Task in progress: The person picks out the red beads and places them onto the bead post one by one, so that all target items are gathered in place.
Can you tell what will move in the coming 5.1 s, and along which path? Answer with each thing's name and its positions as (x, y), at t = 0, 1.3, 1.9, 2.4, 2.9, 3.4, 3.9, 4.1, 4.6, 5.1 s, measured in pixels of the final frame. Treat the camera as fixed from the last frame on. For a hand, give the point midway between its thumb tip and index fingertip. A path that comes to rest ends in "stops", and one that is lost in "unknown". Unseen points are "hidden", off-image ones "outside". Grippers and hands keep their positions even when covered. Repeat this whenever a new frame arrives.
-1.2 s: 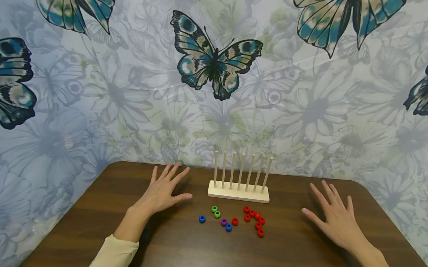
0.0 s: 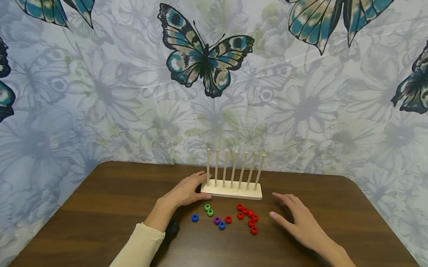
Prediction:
red bead: (254, 231) (257, 227) (268, 194) (266, 156) (262, 154) (253, 190) stops
right hand: (266, 203) (247, 222) (261, 194) (260, 157) (255, 154) (264, 161) (280, 177) (275, 183) (251, 203) (244, 212)

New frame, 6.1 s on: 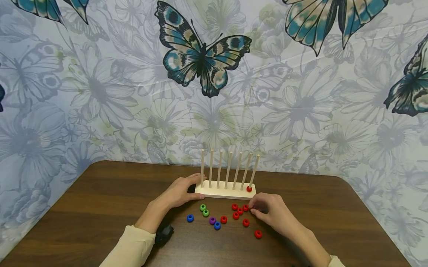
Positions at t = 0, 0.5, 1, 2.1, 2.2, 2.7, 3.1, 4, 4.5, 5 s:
red bead: (245, 208) (246, 211) (252, 200) (259, 156) (259, 157) (250, 186) stops
red bead: (258, 234) (258, 234) (258, 234) (258, 234) (258, 234) (258, 234) (258, 234) (259, 235) (255, 225) (255, 218)
right hand: (244, 210) (238, 212) (244, 202) (252, 155) (252, 156) (258, 158) (262, 169) (248, 222) (248, 226) (249, 219)

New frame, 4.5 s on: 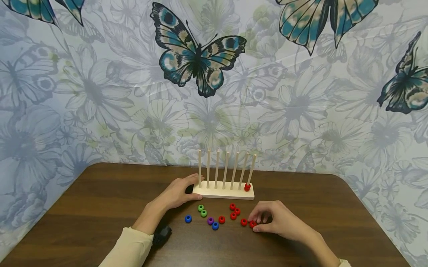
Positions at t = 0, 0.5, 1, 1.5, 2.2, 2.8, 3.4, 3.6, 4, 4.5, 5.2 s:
red bead: (253, 224) (253, 216) (256, 207) (265, 172) (255, 155) (248, 182) stops
red bead: (244, 222) (244, 222) (244, 222) (244, 222) (244, 222) (244, 222) (244, 222) (244, 222) (243, 219) (245, 212) (258, 177)
right hand: (246, 225) (247, 218) (250, 208) (258, 173) (248, 153) (257, 169) (244, 198) (237, 208) (233, 215) (236, 211) (251, 179)

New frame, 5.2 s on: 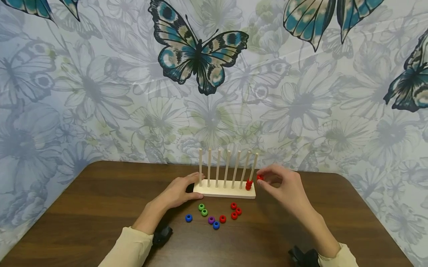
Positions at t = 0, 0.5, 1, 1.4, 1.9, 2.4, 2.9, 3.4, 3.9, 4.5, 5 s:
red bead: (259, 177) (259, 150) (257, 152) (254, 164) (250, 179) stops
red bead: (239, 211) (239, 211) (239, 211) (239, 211) (239, 211) (239, 211) (239, 211) (239, 211) (238, 210) (244, 199) (255, 181)
right hand: (253, 179) (252, 150) (250, 152) (249, 154) (255, 154) (255, 163) (251, 183) (230, 206) (230, 209) (237, 201) (247, 182)

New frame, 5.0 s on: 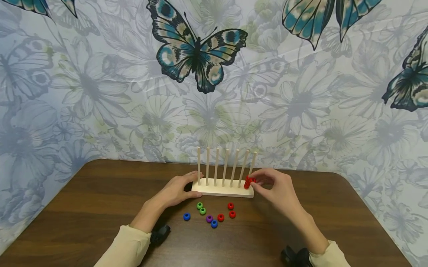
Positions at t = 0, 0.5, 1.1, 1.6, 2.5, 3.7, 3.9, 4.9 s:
red bead: (253, 179) (263, 153) (256, 151) (253, 160) (250, 175) stops
red bead: (232, 214) (232, 214) (232, 214) (232, 214) (232, 214) (234, 213) (235, 212) (248, 193)
right hand: (246, 181) (257, 154) (249, 151) (249, 153) (249, 184) (224, 212) (224, 212) (240, 194)

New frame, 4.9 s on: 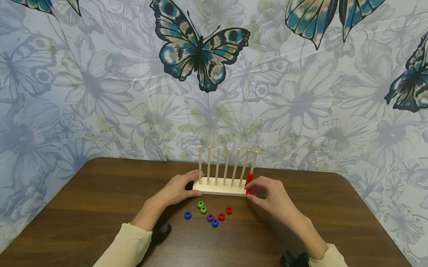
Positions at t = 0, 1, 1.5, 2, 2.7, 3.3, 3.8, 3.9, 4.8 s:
red bead: (249, 192) (259, 145) (256, 152) (252, 171) stops
right hand: (241, 193) (253, 145) (250, 151) (264, 154) (255, 177) (227, 204) (222, 212) stops

